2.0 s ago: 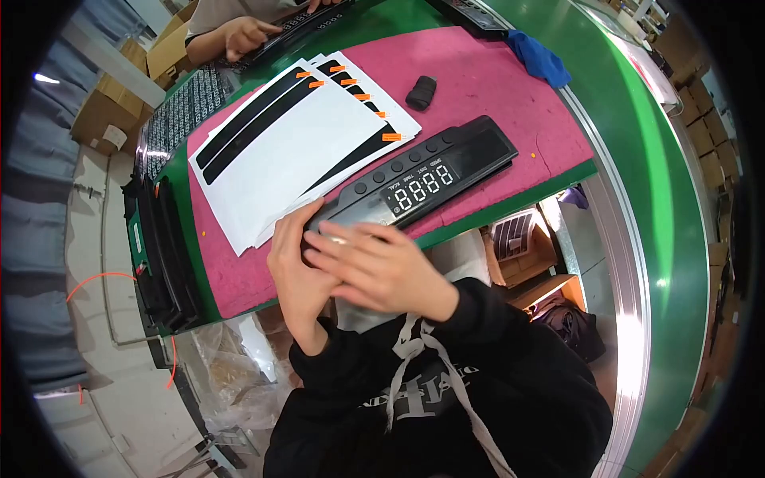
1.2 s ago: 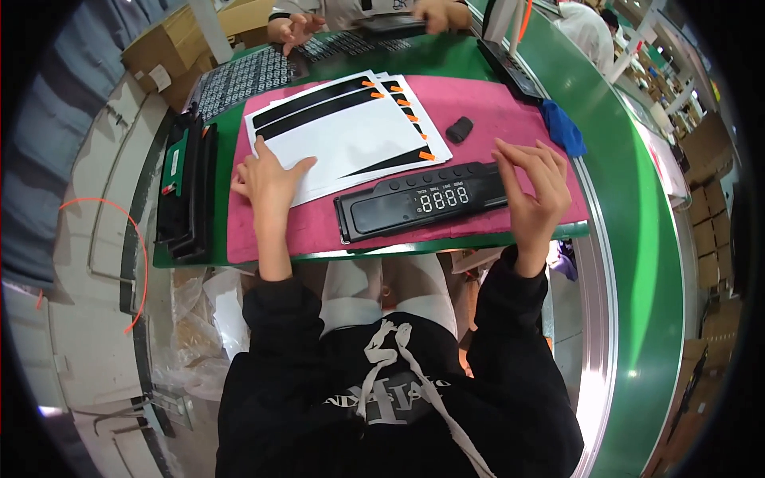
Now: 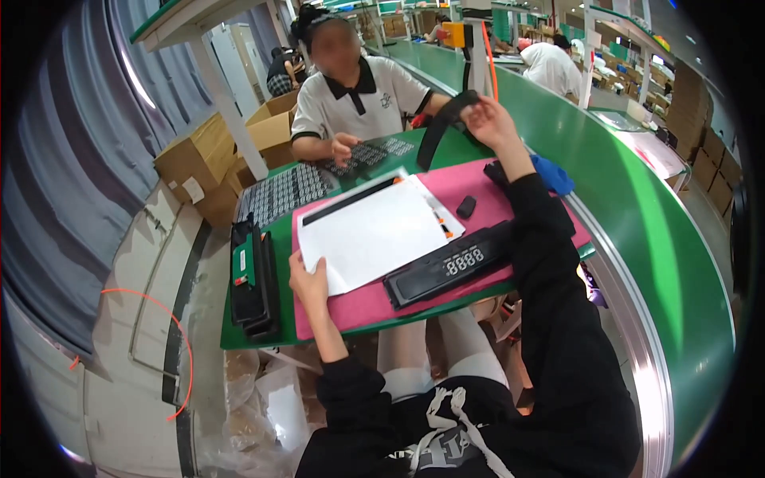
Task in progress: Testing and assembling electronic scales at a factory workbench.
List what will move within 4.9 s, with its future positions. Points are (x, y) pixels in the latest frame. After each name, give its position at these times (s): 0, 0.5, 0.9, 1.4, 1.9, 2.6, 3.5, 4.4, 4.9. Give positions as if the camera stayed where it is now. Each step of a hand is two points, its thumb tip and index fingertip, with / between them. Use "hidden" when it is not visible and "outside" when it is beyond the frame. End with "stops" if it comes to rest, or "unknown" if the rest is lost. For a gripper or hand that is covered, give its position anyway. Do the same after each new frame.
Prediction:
black display panel with buttons: (452, 264) (452, 264) (452, 264) (465, 288) (493, 292) (487, 303) (476, 307) (465, 306) (455, 311)
black film strip with orange tab: (440, 122) (479, 225) (505, 257) (542, 188) (473, 293) (470, 300) (461, 300) (462, 307) (458, 313)
white backing sheet: (371, 233) (378, 261) stops
left hand: (319, 260)/(299, 249) (470, 276)/(442, 229) (480, 303)/(463, 273) (413, 310)/(399, 292) (422, 320)/(406, 314) (426, 331)/(401, 316) (421, 329)/(402, 312) (415, 328)/(398, 309) (409, 336)/(388, 320)
right hand: (478, 95)/(479, 101) (527, 152)/(494, 142) (530, 239)/(485, 215) (531, 220)/(514, 153) (452, 293)/(433, 281) (450, 294)/(428, 281) (441, 296)/(422, 280) (489, 274)/(476, 260) (512, 271)/(499, 260)

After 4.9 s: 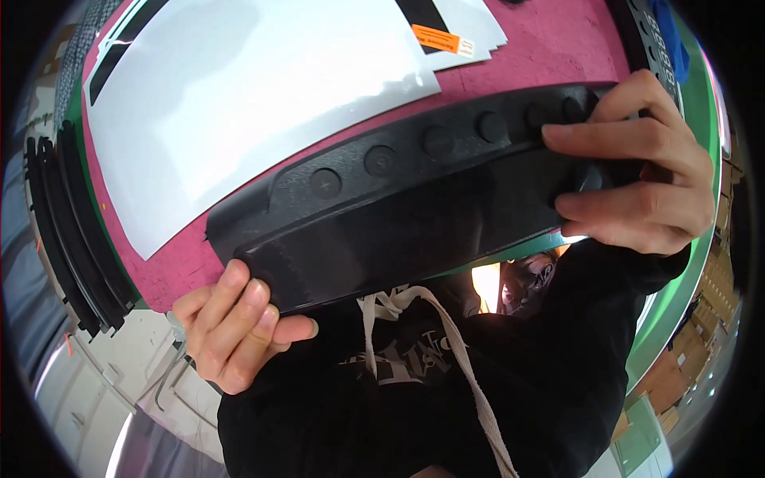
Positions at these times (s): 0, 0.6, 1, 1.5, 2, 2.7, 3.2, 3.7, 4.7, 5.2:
black display panel with buttons: (424, 191) (423, 186) (420, 175) (405, 172) (372, 174) (352, 171) (348, 167) (384, 156) (474, 157) (447, 155)
black film strip with orange tab: (430, 221) (442, 218) (457, 209) (476, 205) (483, 196) (487, 193) (488, 189) (469, 180) (482, 176) (449, 162)
left hand: (318, 326)/(266, 315) (313, 323)/(257, 309) (302, 325)/(242, 310) (282, 321)/(232, 300) (250, 315)/(217, 299) (244, 309)/(211, 293) (238, 308)/(210, 292) (249, 304)/(221, 293) (310, 248)/(211, 244) (315, 235)/(253, 238)
right hand: (587, 245)/(581, 202) (577, 248)/(569, 208) (550, 239)/(544, 202) (604, 209)/(609, 181) (630, 180)/(644, 158) (638, 173)/(652, 154) (636, 180)/(653, 170) (570, 215)/(597, 166) (290, 291)/(266, 246) (520, 193)/(559, 160)

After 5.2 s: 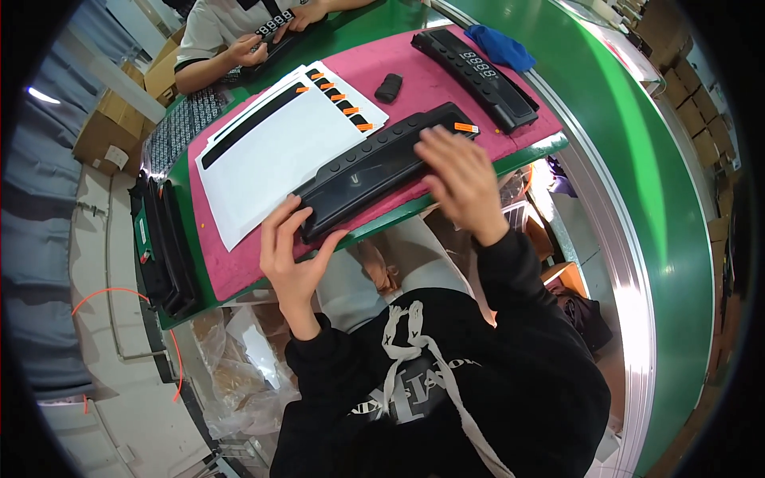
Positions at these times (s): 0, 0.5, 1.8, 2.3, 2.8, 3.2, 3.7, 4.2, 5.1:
black display panel with buttons: (380, 165) (376, 156) (215, 174) (200, 189) (202, 209) (196, 218) (183, 230) (181, 226) (177, 223)
black film strip with orange tab: (385, 171) (382, 159) (212, 173) (198, 190) (199, 210) (193, 219) (179, 231) (177, 227) (174, 224)
left hand: (335, 230)/(306, 208) (321, 205)/(298, 190) (249, 212)/(208, 220) (220, 205)/(183, 222) (199, 285)/(166, 302) (199, 285)/(174, 305) (191, 294)/(168, 309) (190, 299)/(167, 312) (197, 295)/(167, 296)
right hand: (429, 177)/(423, 144) (447, 141)/(441, 104) (435, 91)/(426, 105) (428, 102)/(423, 111) (243, 199)/(246, 178) (212, 232)/(219, 207) (212, 242)/(202, 210) (204, 237)/(199, 209) (187, 227)/(198, 212)

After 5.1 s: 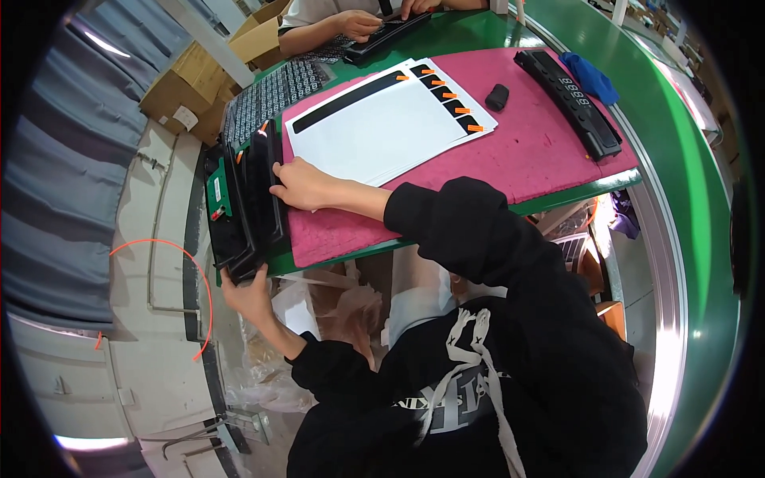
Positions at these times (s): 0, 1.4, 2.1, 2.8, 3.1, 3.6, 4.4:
black display panel with buttons: (570, 100) (573, 100) (562, 92) (564, 92) (562, 92) (565, 95) (526, 137)
left hand: (263, 263)/(229, 257) (255, 317)/(223, 319) (299, 310)/(269, 301) (309, 299)/(281, 285) (316, 294)/(288, 278) (344, 290)/(317, 269) (432, 166)/(410, 136)
right hand: (269, 192)/(281, 181) (567, 118)/(589, 94) (560, 102)/(570, 78) (569, 102)/(567, 69) (562, 104)/(559, 74) (556, 104)/(567, 72) (572, 142)/(543, 133)

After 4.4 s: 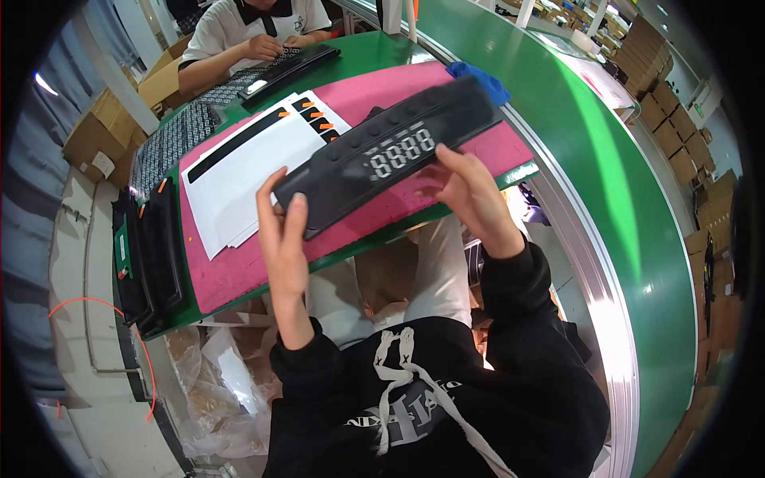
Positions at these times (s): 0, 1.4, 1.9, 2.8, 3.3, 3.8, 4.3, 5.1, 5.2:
black display panel with buttons: (388, 155) (365, 193) (366, 193) (366, 192) (362, 191) (364, 187) stops
left hand: (303, 199)/(283, 171) (321, 255)/(289, 206) (320, 253)/(290, 206) (317, 252)/(288, 206) (317, 248)/(290, 203) (310, 243)/(285, 202) stops
right hand: (443, 151)/(414, 146) (326, 262)/(309, 228) (382, 217)/(364, 198) (359, 246)/(344, 216) (402, 187)/(390, 159) (299, 272)/(290, 228) (470, 152)/(466, 132) (347, 218)/(339, 189) (295, 259)/(286, 230)

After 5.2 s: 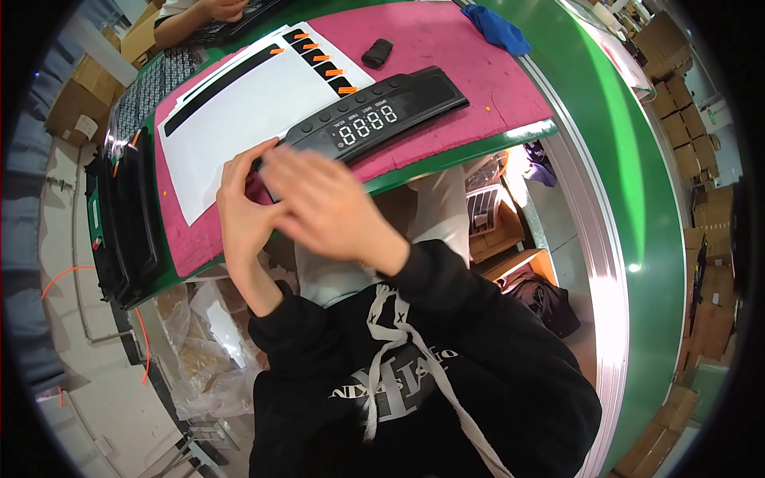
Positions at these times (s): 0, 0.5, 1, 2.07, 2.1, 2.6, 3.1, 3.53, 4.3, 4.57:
black display panel with buttons: (362, 123) (360, 127) (360, 130) (360, 130) (360, 130) (360, 130) (360, 130) (360, 130) (359, 143) (356, 147)
black film strip with orange tab: (219, 85) (219, 85) (219, 85) (282, 33) (278, 35) outside outside (167, 40) (340, 103) (381, 126)
white backing sheet: (245, 119) (245, 119) (245, 119) (268, 107) (272, 109) (255, 80) (273, 108) stops
left hand: (302, 190)/(274, 142) (306, 190)/(272, 142) (294, 188)/(258, 139) (199, 53)/(206, 55) (210, 50)/(218, 52) (174, 93)/(164, 104) (189, 57)/(160, 39) (300, 76)/(267, 30) (306, 219)/(278, 203) (309, 215)/(286, 212)
right hand: (280, 212)/(268, 178) (469, 105)/(457, 86) (486, 116)/(486, 91) (226, 57)/(230, 32) (226, 64)/(229, 39) outside unknown

